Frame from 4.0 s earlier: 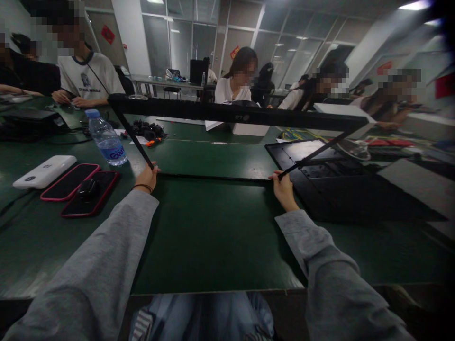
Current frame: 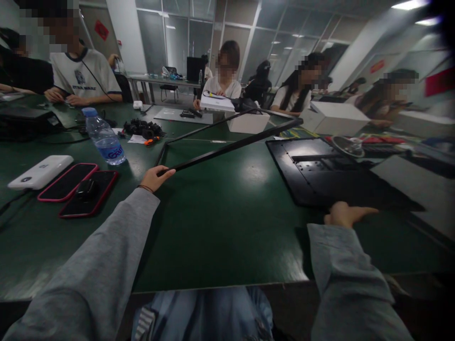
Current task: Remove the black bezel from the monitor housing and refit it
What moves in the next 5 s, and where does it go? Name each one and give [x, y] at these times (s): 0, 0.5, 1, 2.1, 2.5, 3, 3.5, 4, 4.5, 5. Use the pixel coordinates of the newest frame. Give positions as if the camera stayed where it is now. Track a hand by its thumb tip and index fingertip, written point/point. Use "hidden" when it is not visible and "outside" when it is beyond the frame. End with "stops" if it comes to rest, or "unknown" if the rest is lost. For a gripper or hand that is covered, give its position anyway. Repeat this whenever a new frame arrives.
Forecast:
black monitor bezel frame: [222, 139] [220, 137] [222, 140] [228, 159] [222, 159] [219, 159] [219, 159] [218, 159] [217, 161] [214, 162]
black monitor back housing: hidden [276, 166] [227, 160] [227, 160] [227, 160] [221, 159] [220, 160] [219, 161] [218, 162] [214, 163]
left hand: [175, 171]/[169, 175] [173, 169]/[167, 172] [174, 171]/[167, 171] [187, 183]/[185, 179] [182, 182]/[174, 180] [162, 168]/[156, 163] [160, 170]/[157, 167] [161, 171]/[156, 166] [163, 172]/[158, 167] [160, 169]/[153, 168]

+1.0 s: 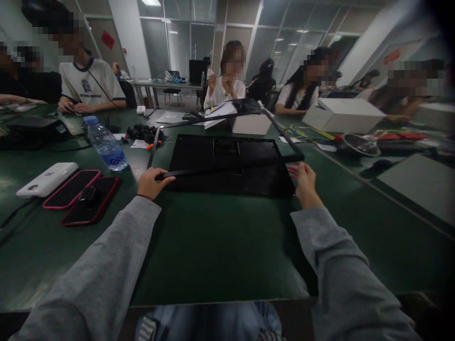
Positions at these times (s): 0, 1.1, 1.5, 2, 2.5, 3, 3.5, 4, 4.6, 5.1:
black monitor bezel frame: [223, 143] [230, 162] [224, 162] [221, 163] [220, 163] [219, 163] stops
black monitor back housing: [226, 165] [226, 165] [226, 165] [222, 163] [221, 164] [220, 164] [220, 166] stops
left hand: [175, 176]/[167, 176] [188, 188]/[186, 184] [182, 187]/[175, 185] [163, 173]/[157, 168] [161, 175]/[159, 172] [162, 176]/[158, 170] [164, 177]/[159, 172] [161, 174]/[155, 172] [163, 170]/[154, 157] [184, 184]/[185, 172]

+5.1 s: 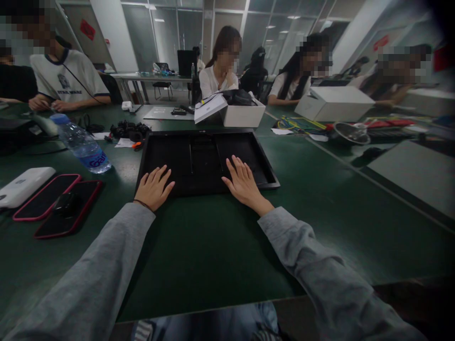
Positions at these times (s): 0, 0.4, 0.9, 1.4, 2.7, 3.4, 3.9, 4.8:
left hand: [172, 184]/[172, 171] [171, 183]/[172, 171] [171, 182]/[166, 164] [171, 183]/[169, 166] [171, 183]/[171, 171] stops
right hand: [223, 179]/[226, 157] [222, 179]/[227, 161] [222, 178]/[230, 158] [223, 178]/[226, 163] [226, 177]/[226, 164] [249, 166]/[267, 147] [246, 169]/[263, 152] [248, 169]/[261, 154]

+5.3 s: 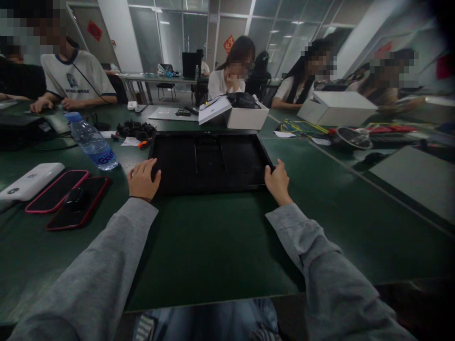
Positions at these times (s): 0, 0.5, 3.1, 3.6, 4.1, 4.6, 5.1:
black monitor bezel frame: [210, 162] [207, 162] [299, 128] [238, 128] [215, 141] [214, 138] [212, 139]
black monitor back housing: [210, 164] [207, 164] [331, 166] stops
left hand: [159, 171]/[157, 160] [145, 170]/[142, 169] [151, 173]/[152, 171] [148, 165]/[132, 154] unknown

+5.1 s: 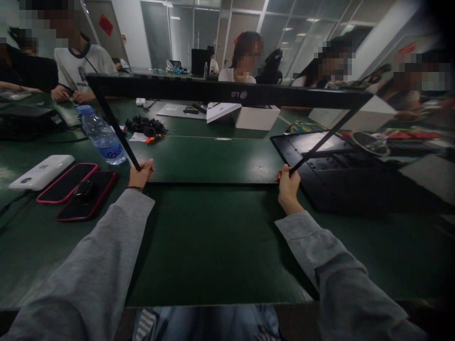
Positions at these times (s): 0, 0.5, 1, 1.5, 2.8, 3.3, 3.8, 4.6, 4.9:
black monitor bezel frame: [222, 137] [223, 138] [223, 137] [224, 139] [223, 139] [233, 139] [225, 139] stops

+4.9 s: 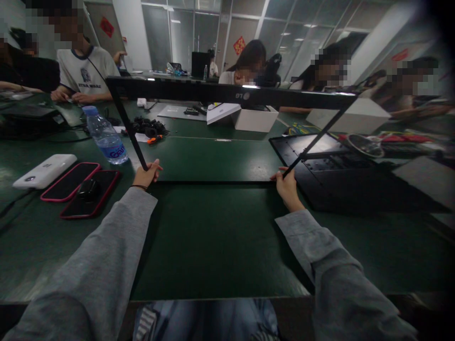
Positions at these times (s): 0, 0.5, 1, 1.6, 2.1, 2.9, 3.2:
black monitor bezel frame: [225, 137] [216, 150] [216, 161] stops
left hand: [161, 159]/[161, 170] [157, 164]/[155, 167] [157, 168]/[156, 169] [162, 169]/[156, 164] [167, 172]/[162, 166] [177, 179]/[171, 167] [178, 182]/[177, 175]

